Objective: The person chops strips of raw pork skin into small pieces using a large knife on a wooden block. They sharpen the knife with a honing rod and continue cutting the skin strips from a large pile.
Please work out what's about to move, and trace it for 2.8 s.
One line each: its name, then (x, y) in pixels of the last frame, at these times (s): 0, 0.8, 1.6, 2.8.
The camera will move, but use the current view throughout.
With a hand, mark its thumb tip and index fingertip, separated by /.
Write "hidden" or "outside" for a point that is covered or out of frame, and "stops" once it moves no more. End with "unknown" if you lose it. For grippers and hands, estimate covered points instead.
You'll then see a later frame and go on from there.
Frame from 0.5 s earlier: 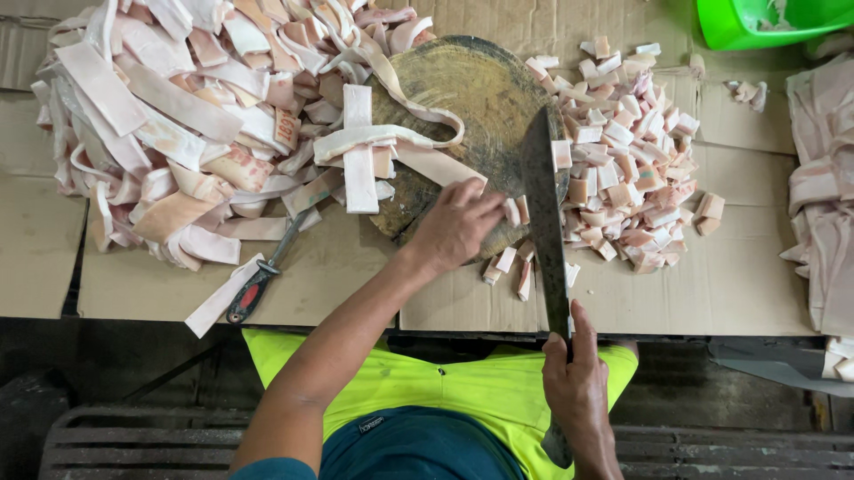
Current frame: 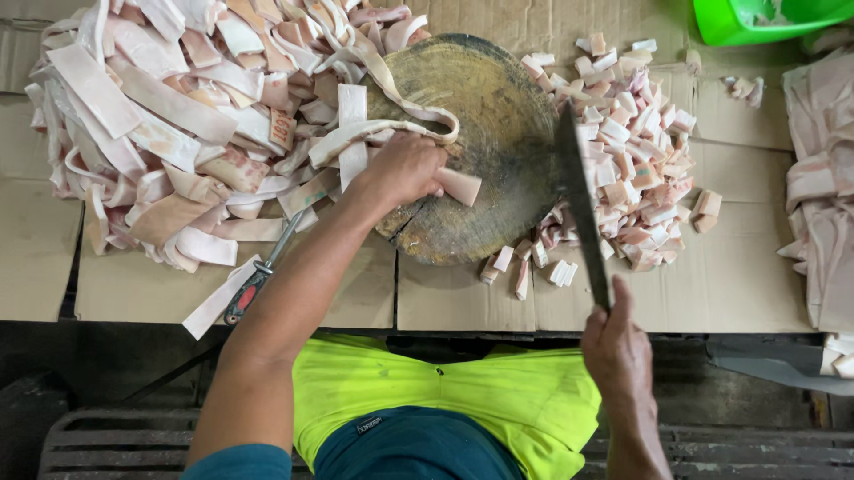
large dark-bladed knife: (584, 220) (566, 238) (546, 233) (589, 173)
flat pale pink strip of pork skin: (440, 177) (466, 164) (481, 221) (490, 215)
left hand: (440, 193)/(436, 164) (452, 140)/(462, 127) (482, 244)/(469, 208) (481, 242)/(483, 216)
right hand: (597, 318)/(613, 287) (572, 336)/(590, 301) (558, 330)/(575, 294) (587, 324)/(597, 300)

